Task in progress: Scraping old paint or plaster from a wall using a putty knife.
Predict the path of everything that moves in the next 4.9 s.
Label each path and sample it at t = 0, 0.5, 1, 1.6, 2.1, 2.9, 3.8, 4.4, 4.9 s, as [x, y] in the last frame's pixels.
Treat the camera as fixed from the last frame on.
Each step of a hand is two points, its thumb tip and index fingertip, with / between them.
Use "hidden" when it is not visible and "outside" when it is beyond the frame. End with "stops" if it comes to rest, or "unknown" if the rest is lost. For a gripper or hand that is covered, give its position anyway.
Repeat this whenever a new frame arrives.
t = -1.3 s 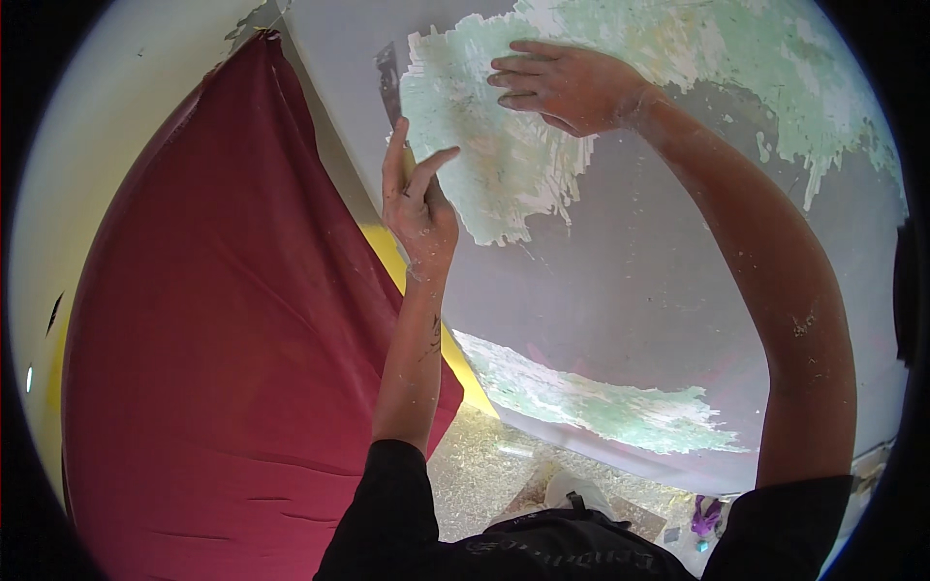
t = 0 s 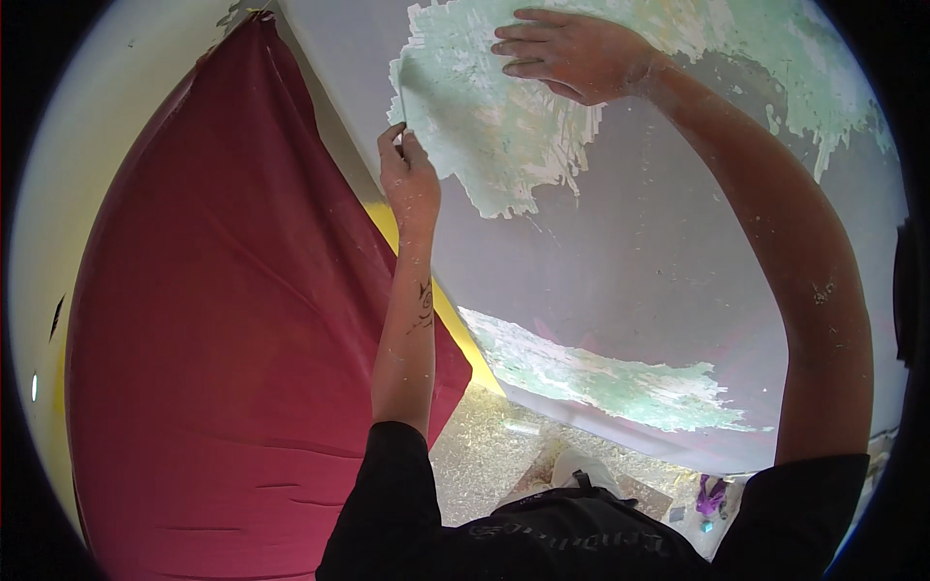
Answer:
putty knife with wooden handle: [404, 128] [426, 111] [323, 35] [465, 263] [537, 286] [539, 149] [506, 166] [522, 150] [513, 161]
left hand: [411, 135]/[406, 124] [437, 121]/[427, 117] [349, 36]/[349, 40] [440, 283]/[466, 295] [415, 427]/[439, 408] [459, 467]/[473, 451] [455, 451]/[468, 441] stops
right hand: [554, 84]/[515, 62] [551, 84]/[514, 64] [547, 92]/[516, 78] [469, 310]/[398, 307] [533, 274]/[532, 273] [525, 44]/[573, 87] [462, 113]/[498, 126] [489, 99]/[521, 115] [484, 111]/[513, 122]

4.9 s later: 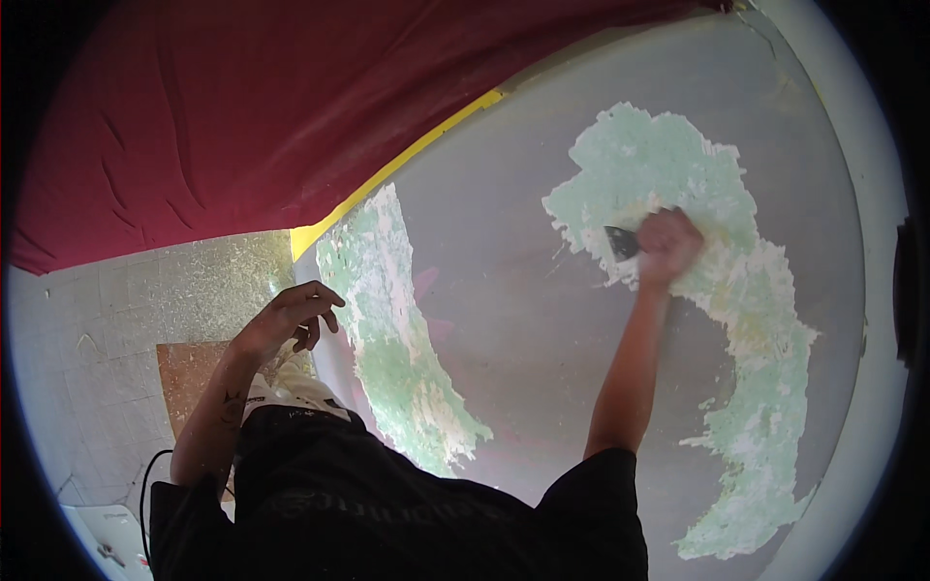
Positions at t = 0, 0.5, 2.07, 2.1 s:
putty knife with wooden handle: [639, 243] [615, 258] [583, 219] [587, 218]
left hand: [323, 303]/[337, 309] [319, 300]/[332, 308] [303, 302]/[317, 307] [302, 302]/[315, 307]
right hand: [676, 217]/[672, 241] [646, 226]/[645, 250] [641, 197]/[631, 215] [631, 189]/[622, 207]

